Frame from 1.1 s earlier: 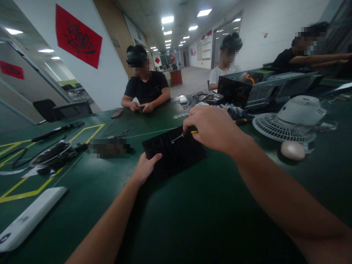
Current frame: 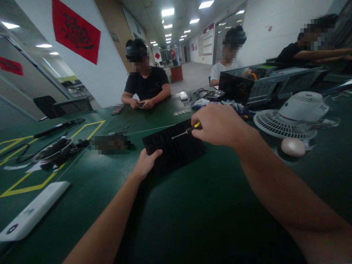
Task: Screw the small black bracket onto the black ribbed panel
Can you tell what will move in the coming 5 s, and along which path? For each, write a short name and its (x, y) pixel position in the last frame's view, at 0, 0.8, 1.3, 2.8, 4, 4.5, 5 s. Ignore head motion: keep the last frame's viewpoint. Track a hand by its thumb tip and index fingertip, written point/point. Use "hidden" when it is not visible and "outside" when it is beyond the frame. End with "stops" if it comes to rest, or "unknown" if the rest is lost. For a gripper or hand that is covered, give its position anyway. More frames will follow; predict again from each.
black and yellow screwdriver: (190, 130) (196, 124) (194, 127) (195, 129) (192, 130) stops
right hand: (194, 130)/(194, 126) (201, 127)/(199, 122) (199, 128)/(195, 123) (195, 130)/(202, 129) (198, 131)/(198, 127) (197, 131)/(196, 129) (197, 132)/(196, 130)

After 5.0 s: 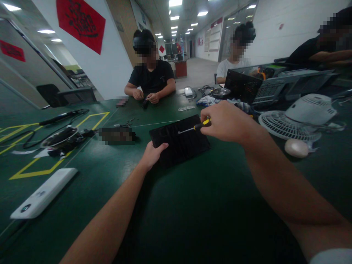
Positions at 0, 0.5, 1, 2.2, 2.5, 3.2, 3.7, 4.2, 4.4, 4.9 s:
black and yellow screwdriver: (198, 127) (198, 128) (199, 129) (198, 123) (198, 122) (199, 125) (201, 128) (203, 129) (205, 125) (206, 116)
right hand: (204, 127)/(203, 125) (203, 127)/(202, 125) (201, 125)/(211, 128) (202, 123)/(198, 120) (203, 123)/(199, 120) (201, 124)/(202, 122) (202, 125)/(206, 128) (211, 131)/(208, 128) (209, 126)/(208, 123) (208, 116)/(209, 117)

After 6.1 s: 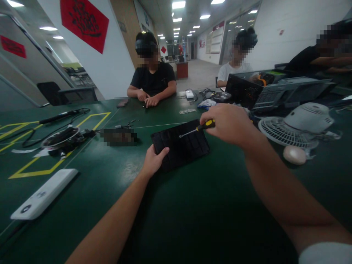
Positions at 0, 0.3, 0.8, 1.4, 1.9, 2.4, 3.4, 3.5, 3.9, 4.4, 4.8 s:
right hand: (208, 127)/(202, 125) (207, 127)/(201, 125) (203, 128)/(202, 125) (205, 129)/(206, 128) (205, 130)/(211, 131) (211, 131)/(211, 128) (208, 129)/(207, 126) (207, 130)/(207, 126) (206, 132)/(206, 128) stops

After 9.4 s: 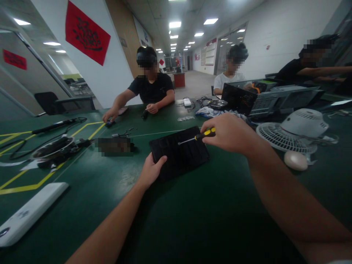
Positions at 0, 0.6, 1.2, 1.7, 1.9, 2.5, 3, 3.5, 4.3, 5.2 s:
right hand: (204, 137)/(200, 134) (205, 138)/(203, 134) (207, 135)/(205, 132) (204, 137)/(202, 133) (204, 137)/(202, 132) (203, 136)/(204, 133) (209, 138)/(207, 131) (207, 137)/(204, 133) (206, 137)/(203, 134) (202, 141)/(207, 135)

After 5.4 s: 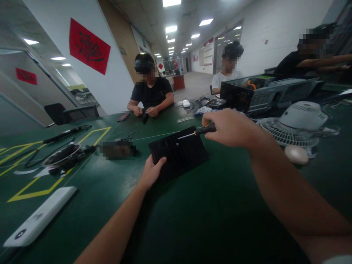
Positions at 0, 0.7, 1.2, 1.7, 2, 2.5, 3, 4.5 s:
right hand: (209, 133)/(206, 128) (204, 137)/(202, 133) (204, 137)/(202, 133) (203, 137)/(202, 134) (203, 138)/(202, 135) (202, 137)/(202, 135) (201, 137)/(202, 135) (198, 137)/(207, 137)

